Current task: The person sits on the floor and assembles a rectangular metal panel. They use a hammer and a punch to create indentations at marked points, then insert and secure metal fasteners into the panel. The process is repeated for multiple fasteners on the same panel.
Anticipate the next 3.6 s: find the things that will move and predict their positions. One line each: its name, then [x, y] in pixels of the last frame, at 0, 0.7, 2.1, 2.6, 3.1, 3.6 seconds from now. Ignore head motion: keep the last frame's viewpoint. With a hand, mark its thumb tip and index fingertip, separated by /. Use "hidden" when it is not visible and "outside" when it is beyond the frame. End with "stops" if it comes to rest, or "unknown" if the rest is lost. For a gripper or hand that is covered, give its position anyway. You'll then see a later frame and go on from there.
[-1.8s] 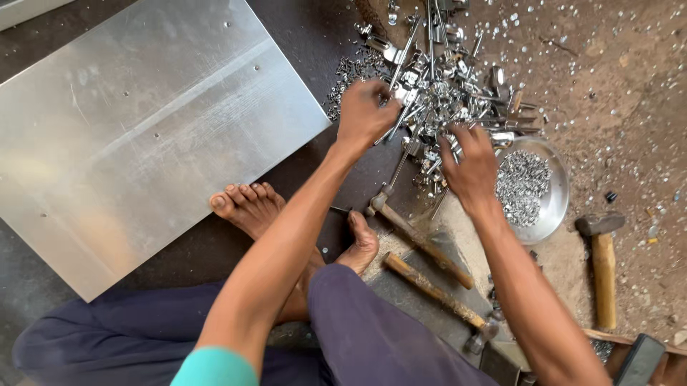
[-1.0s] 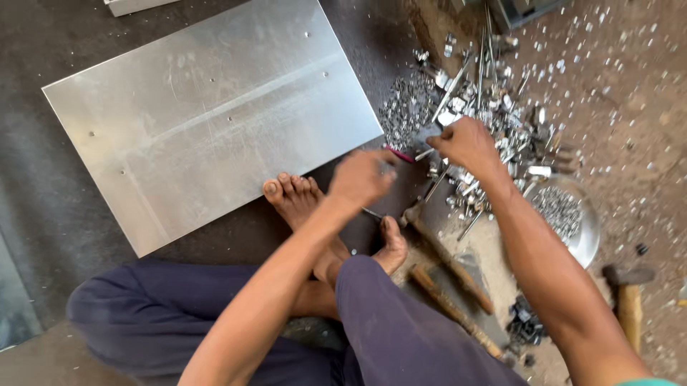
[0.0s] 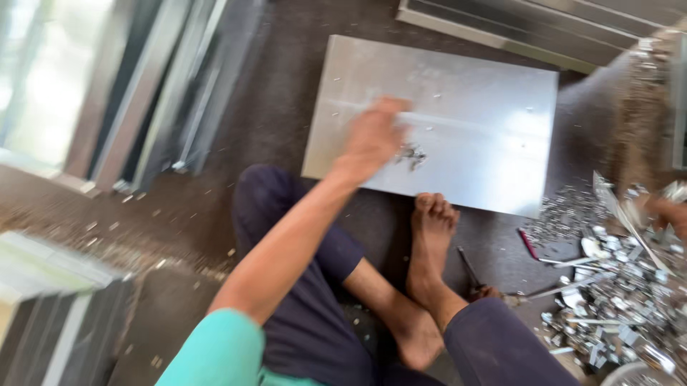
sliding latch rod with hasp: [633, 231] [496, 165] hidden [439, 202] [457, 144] [436, 165]
small metal guide bracket: hidden hidden hidden hidden [470, 134] [444, 157]
small metal guide bracket: hidden hidden hidden [431, 218] [438, 144] [421, 184]
left hand: [406, 135]/[410, 113] [417, 150]/[426, 137] [433, 124]/[435, 134] [425, 168]/[422, 153] [434, 173]/[437, 162] [416, 200]/[418, 187]
right hand: [581, 203]/[588, 201] [491, 181]/[480, 185] unknown

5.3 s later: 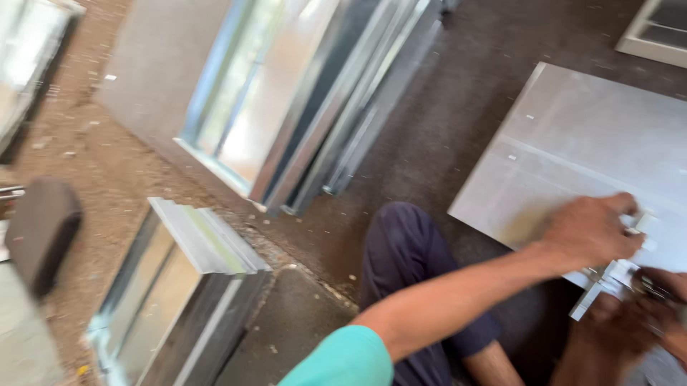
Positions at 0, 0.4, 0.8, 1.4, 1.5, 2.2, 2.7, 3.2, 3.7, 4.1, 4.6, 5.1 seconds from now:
sliding latch rod with hasp: [612, 268] [586, 264] [582, 265] [593, 269] [590, 266] [586, 265] [588, 266] [584, 261] [583, 263] [584, 262] [582, 264] [587, 258]
small metal guide bracket: [635, 225] [602, 236] [599, 220] [614, 229] [612, 227] [607, 226] [607, 226] [604, 224] [604, 227] [604, 225] [599, 225] [607, 220]
small metal guide bracket: [599, 279] [564, 279] [559, 278] [568, 278] stops
pink marker pen: outside outside outside outside outside [631, 300] [610, 291] [586, 278] [652, 242] [637, 235] [614, 227] [655, 299]
left hand: [639, 244]/[630, 217] [606, 243]/[596, 206] [605, 225]/[595, 192] [585, 272]/[623, 208] [583, 271]/[620, 210] [581, 270]/[617, 211] [581, 273]/[616, 212] [580, 271]/[614, 210] [581, 273]/[614, 213] [580, 271]/[614, 214] [574, 266]/[614, 205] [585, 262]/[601, 206]
right hand: [644, 273]/[641, 238] [623, 304]/[617, 268] [638, 308]/[637, 273] outside outside [622, 299]/[632, 291] [601, 293]/[611, 280] [575, 281]/[581, 268] [641, 241]/[644, 240] [629, 236]/[637, 232] [609, 232]/[611, 222] [661, 296]/[649, 294]

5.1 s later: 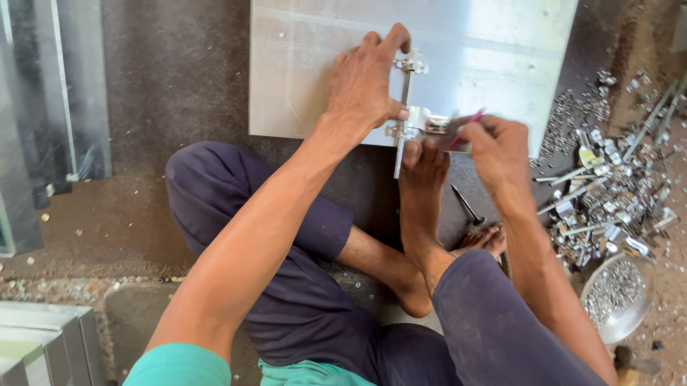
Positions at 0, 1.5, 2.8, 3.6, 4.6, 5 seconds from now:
rectangular metal panel: [410, 54] [410, 54] [410, 54] [444, 65] [448, 88] [448, 88]
sliding latch rod with hasp: [406, 116] [405, 117] [239, 62] [251, 71] stops
small metal guide bracket: [410, 65] [417, 66] [238, 29] [246, 35] stops
small metal latch staple: hidden [434, 123] [501, 178] stops
pink marker pen: [465, 129] [450, 122] [479, 184] stops
flat-headed steel punch: [467, 204] [467, 204] [467, 204] [467, 204] [434, 132] [429, 135]
wooden-handled ball-peen hammer: [524, 283] [524, 283] [524, 283] [524, 283] [547, 270] [564, 224]
left hand: [406, 118]/[401, 51] [424, 135]/[428, 114] [275, 95]/[275, 107] [356, 145]/[360, 143] [445, 146]/[447, 135] [431, 146]/[434, 134]
right hand: [468, 124]/[461, 124] [451, 124]/[453, 115] [507, 186]/[517, 179] [552, 153]/[542, 162] [540, 311]/[547, 290] [562, 289]/[558, 256]

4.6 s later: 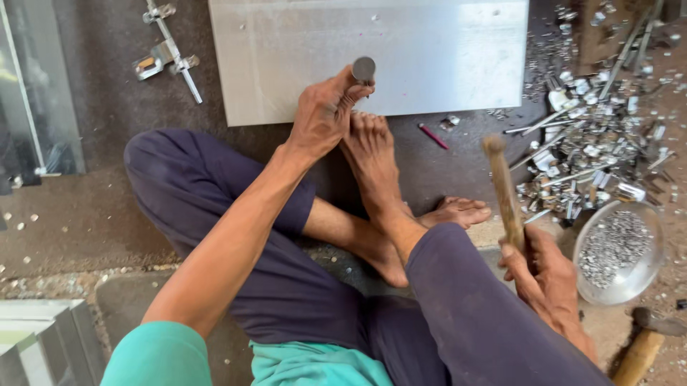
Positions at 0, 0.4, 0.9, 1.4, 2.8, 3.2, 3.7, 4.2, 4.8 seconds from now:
flat-headed steel punch: [362, 77] [363, 83] [367, 87] [385, 77] [424, 46] [423, 72] [436, 65] [199, 25] [274, 1]
wooden-handled ball-peen hammer: [507, 204] [485, 139] [471, 137] [488, 131] [541, 114] [504, 133] [491, 119] [576, 70] [410, 106]
left hand: [373, 88]/[374, 77] [367, 94]/[366, 81] [361, 93]/[368, 81] [385, 95]/[386, 76] [427, 69]/[425, 59] [414, 80]/[421, 65] [429, 76]/[431, 63] [239, 40]/[242, 37] [286, 10]/[290, 0]
right hand: [508, 248]/[517, 228] [500, 209]/[498, 179] [467, 192]/[467, 172] [508, 204]/[507, 185] [525, 183]/[519, 173] [502, 201]/[501, 187] [510, 191]/[508, 184] [528, 112]/[532, 124] [426, 150]/[428, 145]

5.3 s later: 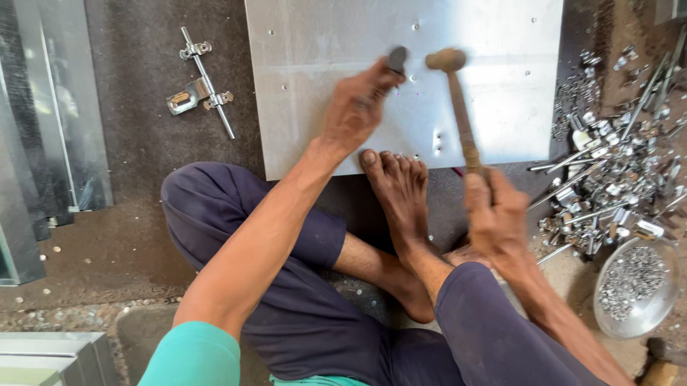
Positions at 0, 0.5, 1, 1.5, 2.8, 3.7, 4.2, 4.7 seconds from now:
sliding latch rod with hasp: [206, 84] [206, 84] [206, 84] [206, 84] [199, 96] [192, 100] [148, 150] [148, 150]
small metal guide bracket: [195, 50] [195, 50] [195, 50] [195, 50] [195, 50] [213, 67] [161, 104] [161, 104]
small metal guide bracket: [218, 100] [218, 100] [218, 100] [218, 100] hidden [172, 134] [138, 241] [386, 157]
flat-headed steel punch: [396, 66] [394, 62] [413, 66] [413, 59] [425, 187] stops
wooden-handled ball-peen hammer: [462, 120] [505, 103] [514, 124] [551, 120] [489, 233] stops
left hand: [389, 76]/[393, 58] [398, 80]/[399, 63] [410, 73]/[415, 56] [413, 76]/[419, 61] [223, 101]/[152, 87] [167, 139]/[133, 107] [146, 238]/[123, 224] [378, 185]/[382, 161]
right hand: [474, 176]/[468, 189] [510, 183]/[497, 187] [518, 192]/[506, 198] [506, 189]/[504, 199] [498, 176]/[495, 170] [530, 131]/[537, 125] [514, 151]/[517, 149] [396, 182]/[398, 179]

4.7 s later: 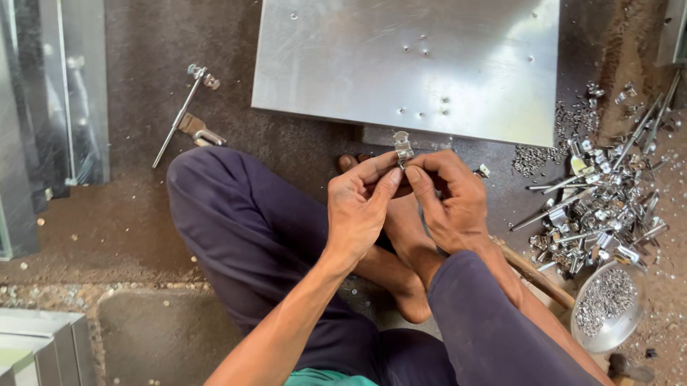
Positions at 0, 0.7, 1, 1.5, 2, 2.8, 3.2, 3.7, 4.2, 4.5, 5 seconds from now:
rectangular metal panel: [408, 45] [408, 45] [408, 45] [408, 45] [426, 8] [406, 65] [367, 42] [364, 12] [378, 27] [381, 21] [373, 32]
small metal guide bracket: [403, 148] [404, 167] [409, 153] [407, 108] [417, 89] hidden hidden hidden hidden hidden hidden
wooden-handled ball-peen hammer: [526, 269] [526, 269] [526, 269] [526, 269] [526, 269] [526, 269] [526, 269] [526, 269] [526, 269] [526, 269] [501, 237]
rectangular steel block: [406, 138] [406, 138] [406, 138] [406, 138] hidden hidden hidden [404, 107] hidden hidden hidden
left hand: [396, 171]/[400, 151] [392, 184]/[394, 169] [391, 161]/[396, 143] [393, 101]/[392, 99] [368, 119]/[369, 121] [376, 146]/[371, 132] [385, 106]/[382, 131] [366, 63]/[369, 68] [379, 121]/[382, 124] [388, 134]/[386, 132] [385, 132]/[373, 113]
right hand: [413, 170]/[414, 169] [417, 169]/[416, 155] [420, 148]/[421, 137] [420, 111]/[424, 103] [411, 126]/[415, 88] [448, 116]/[439, 120] [449, 123]/[409, 116] [383, 127]/[414, 96] [480, 115]/[479, 118] [474, 120]/[474, 126] [510, 263]/[520, 272]

